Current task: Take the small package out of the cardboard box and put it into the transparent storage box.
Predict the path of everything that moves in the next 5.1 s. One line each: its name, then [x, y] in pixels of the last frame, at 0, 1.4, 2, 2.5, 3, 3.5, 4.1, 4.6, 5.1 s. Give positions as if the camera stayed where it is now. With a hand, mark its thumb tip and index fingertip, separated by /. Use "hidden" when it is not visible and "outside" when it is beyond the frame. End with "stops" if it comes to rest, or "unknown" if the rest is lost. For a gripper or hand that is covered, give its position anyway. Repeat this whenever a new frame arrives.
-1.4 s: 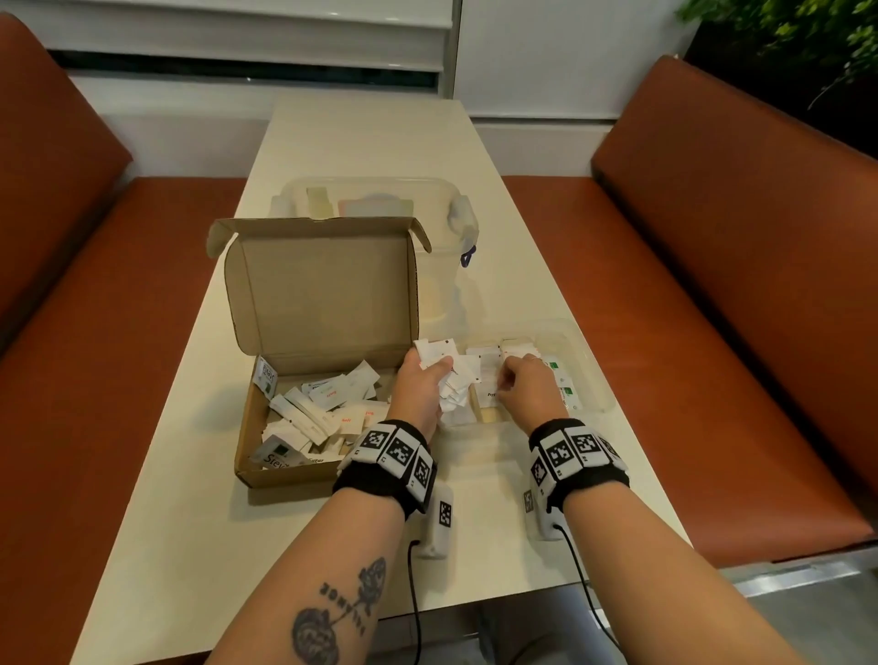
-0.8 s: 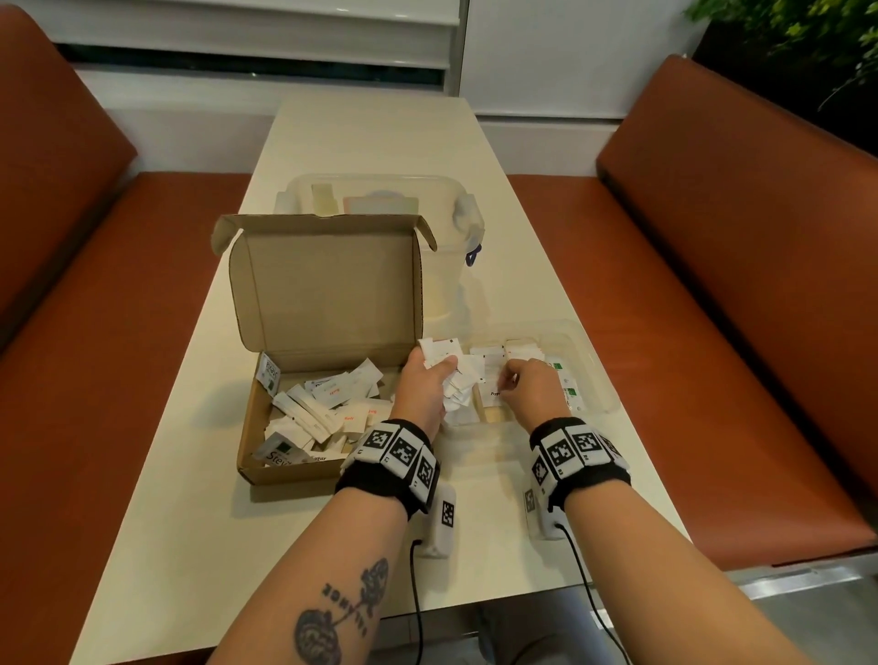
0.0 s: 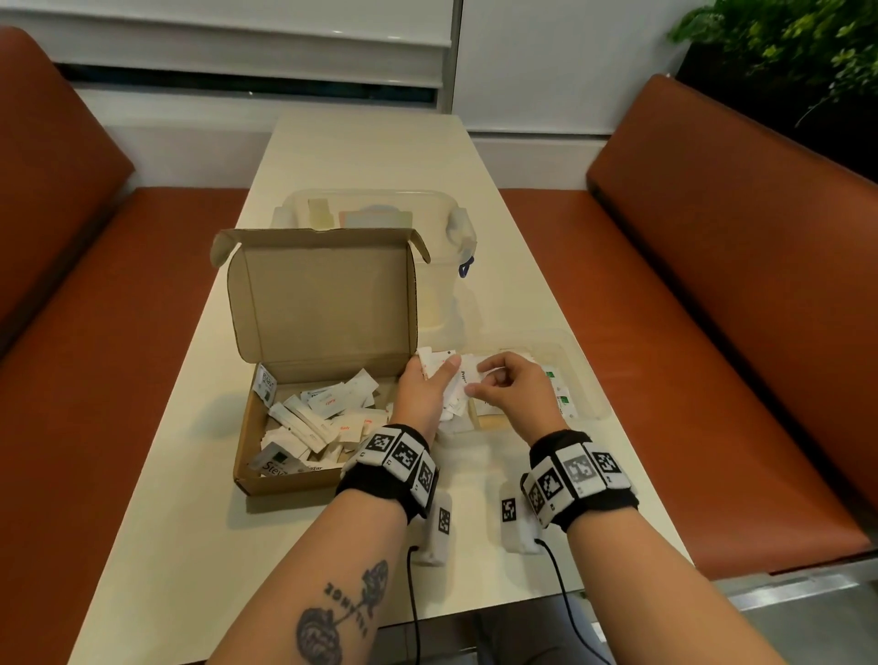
small white packet: [471, 373] [489, 391] [490, 388] [487, 389] hidden hidden hidden hidden hidden
small white packet: hidden hidden hidden hidden [471, 371] [498, 368] [486, 388] stops
left hand: [456, 354]/[449, 353] [457, 371]/[449, 357] stops
right hand: [465, 388]/[477, 372] [498, 391]/[492, 392] [507, 398]/[498, 386] [505, 392]/[495, 388] [473, 370]/[482, 375] [512, 365]/[507, 371] [501, 388]/[494, 390] [505, 396]/[496, 396] [501, 398]/[495, 394]

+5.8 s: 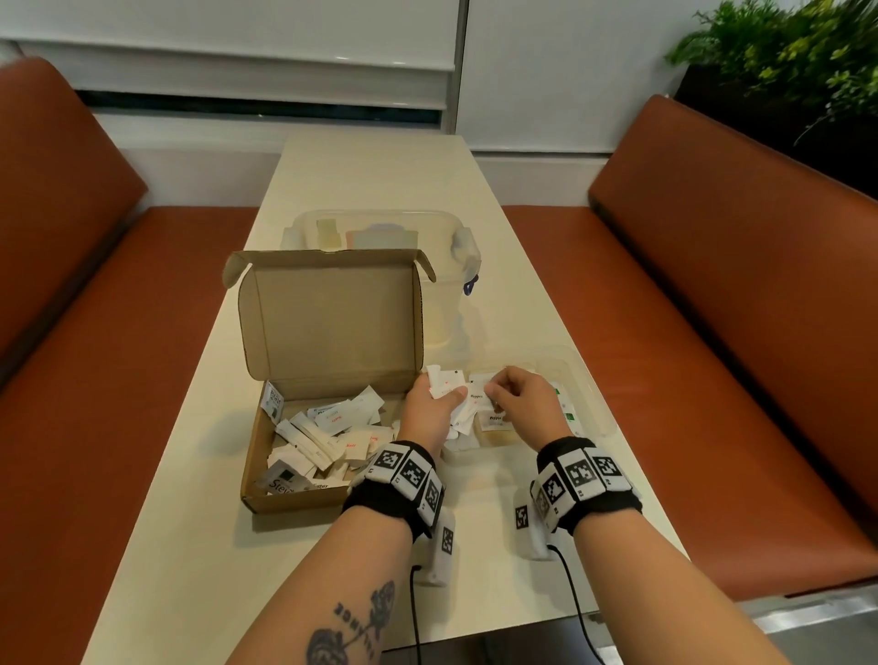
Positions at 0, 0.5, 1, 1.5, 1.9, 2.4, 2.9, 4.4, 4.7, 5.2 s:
small white packet: [480, 392] [494, 400] [491, 406] [488, 407] [489, 406] [491, 407] hidden hidden hidden hidden
small white packet with red print: hidden hidden hidden hidden hidden hidden [476, 389] [488, 367] [512, 374] [485, 382]
left hand: [462, 390]/[452, 376] [463, 389]/[458, 379] [463, 391]/[460, 380] [466, 393]/[460, 379] [467, 393]/[459, 379] [466, 392]/[457, 379] [464, 382]/[460, 372] [445, 413]/[462, 374] [447, 414]/[460, 374] [474, 393]/[469, 379]
right hand: [490, 385]/[491, 395] [509, 398]/[505, 394] [502, 411]/[500, 405] [488, 405]/[493, 399] [488, 406]/[489, 402] [504, 401]/[502, 399] [464, 393]/[462, 380] [489, 372]/[500, 368] [503, 390]/[498, 368] [475, 384]/[482, 376]

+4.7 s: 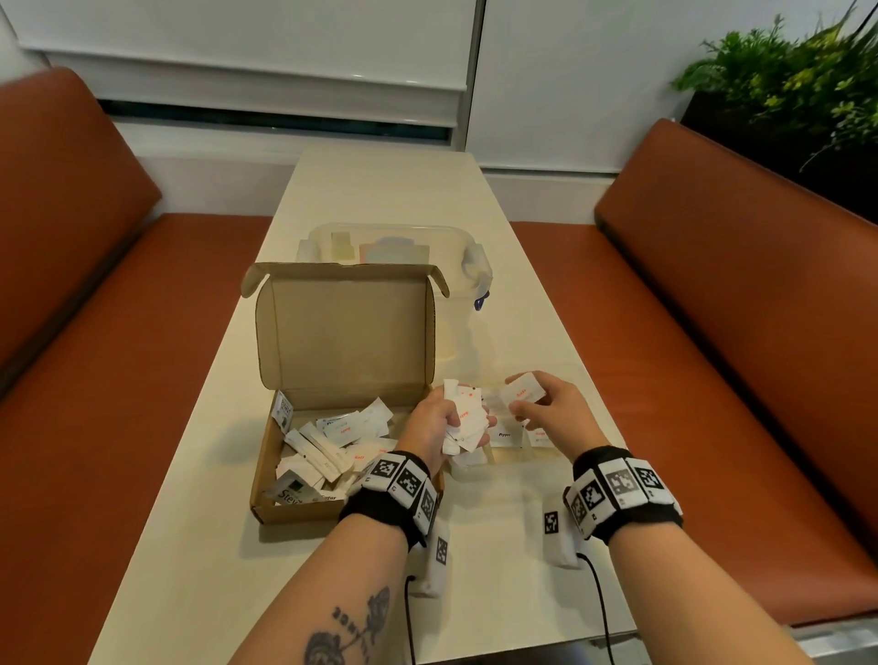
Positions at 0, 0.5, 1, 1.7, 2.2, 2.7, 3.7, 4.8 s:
small white packet with red print: [521, 391] [495, 398] [512, 402] [537, 425] [535, 424] [533, 424] hidden hidden
small white packet with red print: hidden hidden hidden hidden hidden hidden [481, 400] [499, 403]
left hand: [456, 428]/[469, 389] [484, 408]/[479, 394] [480, 405]/[475, 392] [478, 407]/[475, 393] [480, 408]/[476, 394] [480, 409]/[475, 395] [482, 422]/[479, 394] [483, 410]/[478, 394]
right hand: [512, 406]/[508, 384] [485, 400]/[492, 391] [519, 400]/[518, 392] [543, 432]/[547, 433] [547, 432]/[552, 429] [545, 433]/[540, 423] [479, 411]/[474, 387] [502, 399]/[509, 393]

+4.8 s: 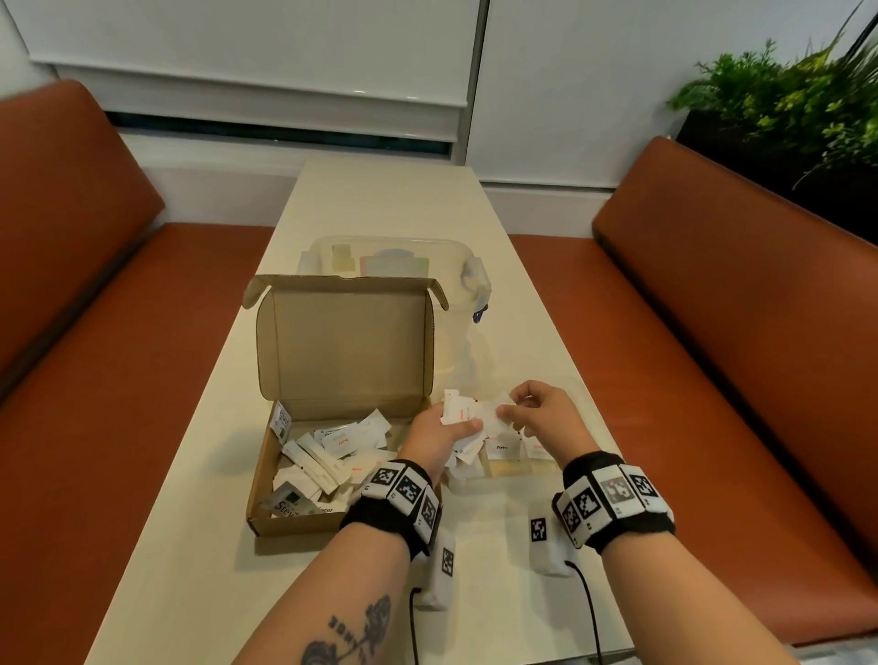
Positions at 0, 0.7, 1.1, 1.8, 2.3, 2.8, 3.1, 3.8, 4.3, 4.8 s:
small white packet with red print: [497, 415] [538, 446] [536, 445] [534, 445] hidden hidden hidden hidden hidden hidden
small white packet with red print: hidden hidden hidden hidden [466, 412] [467, 413] [466, 410] [536, 419] [533, 448] [534, 446]
left hand: [480, 423]/[476, 406] [479, 425]/[477, 410] [480, 425]/[478, 411] [480, 425]/[477, 412] [487, 428]/[477, 411] [490, 438]/[482, 413] [488, 427]/[482, 410] [478, 421]/[479, 416] stops
right hand: [499, 411]/[507, 406] [544, 442]/[548, 445] [543, 450]/[547, 438] [547, 449]/[548, 443] [503, 415]/[503, 419] [475, 418]/[472, 402] [476, 411]/[486, 406] [543, 414]/[546, 414] [538, 447]/[540, 449] [545, 452]/[552, 442]

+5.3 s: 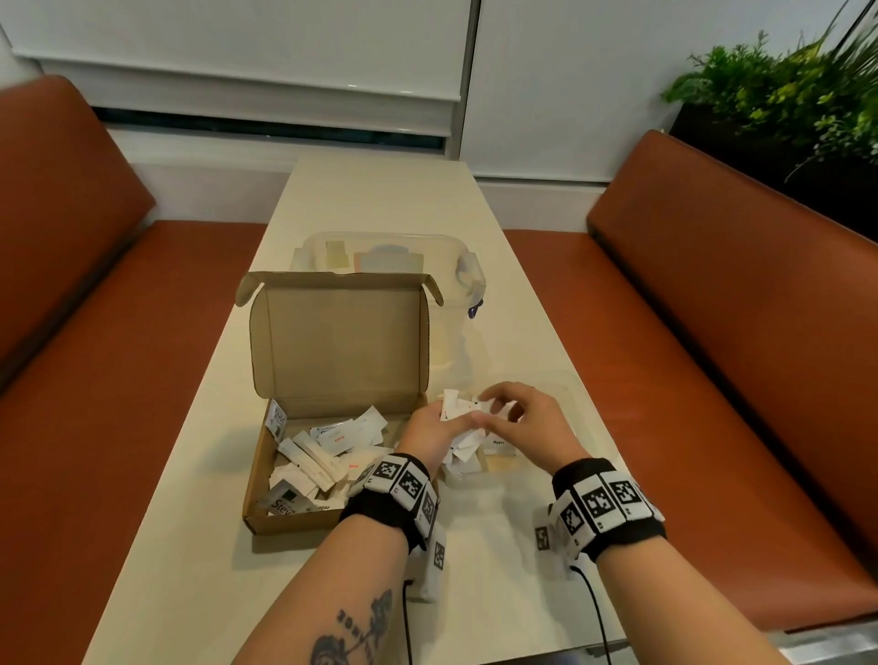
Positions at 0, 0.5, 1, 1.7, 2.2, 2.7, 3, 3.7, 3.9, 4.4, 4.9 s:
small white packet: hidden [475, 417] [536, 404] [532, 437] [530, 439] [533, 438] hidden hidden hidden hidden hidden
small white packet: hidden hidden hidden hidden hidden hidden [468, 419] [469, 420] [476, 414] [487, 409] [504, 440]
left hand: [480, 412]/[476, 407] [463, 389]/[471, 408] [468, 405]/[469, 406] [469, 407]/[468, 407] [469, 408]/[467, 411] [472, 409]/[470, 412] [457, 392]/[469, 413] [458, 397]/[464, 408] [458, 403]/[465, 410] [468, 418]/[476, 415] [462, 414]/[470, 411]
right hand: [475, 416]/[479, 399] [467, 430]/[472, 406] [540, 405]/[540, 396] [542, 442]/[547, 442] [548, 444]/[551, 439] [548, 431]/[544, 422] [472, 414]/[473, 406] [465, 434]/[484, 428] [478, 421]/[489, 418] [494, 412]/[492, 411] [504, 428]/[501, 429]

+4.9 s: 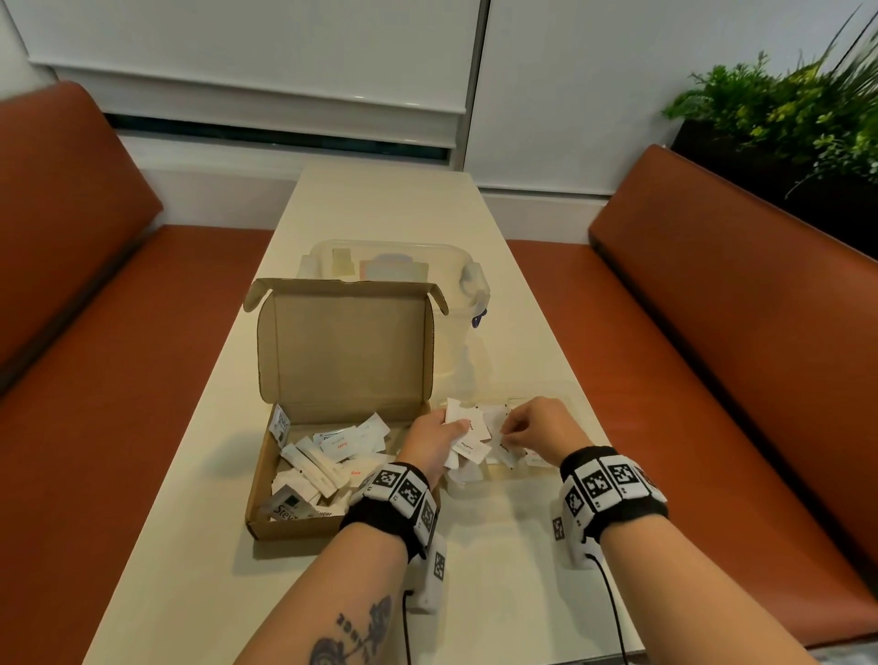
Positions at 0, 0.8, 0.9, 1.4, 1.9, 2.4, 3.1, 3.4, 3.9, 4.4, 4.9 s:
small white packet: hidden hidden hidden [475, 447] [475, 444] [506, 451] [497, 449] [496, 448] [497, 454] [497, 454] hidden
small white packet: hidden hidden hidden hidden hidden hidden hidden hidden [475, 427] [472, 423] [507, 436]
right hand: [506, 437]/[503, 438] [504, 439]/[495, 446] [508, 440]/[496, 444] [479, 415]/[499, 428] [472, 444]/[486, 431] [511, 443]/[512, 446] [504, 444]/[505, 448] [500, 453]/[509, 443] [494, 437]/[506, 438] [475, 427]/[485, 428] [519, 431]/[517, 430]

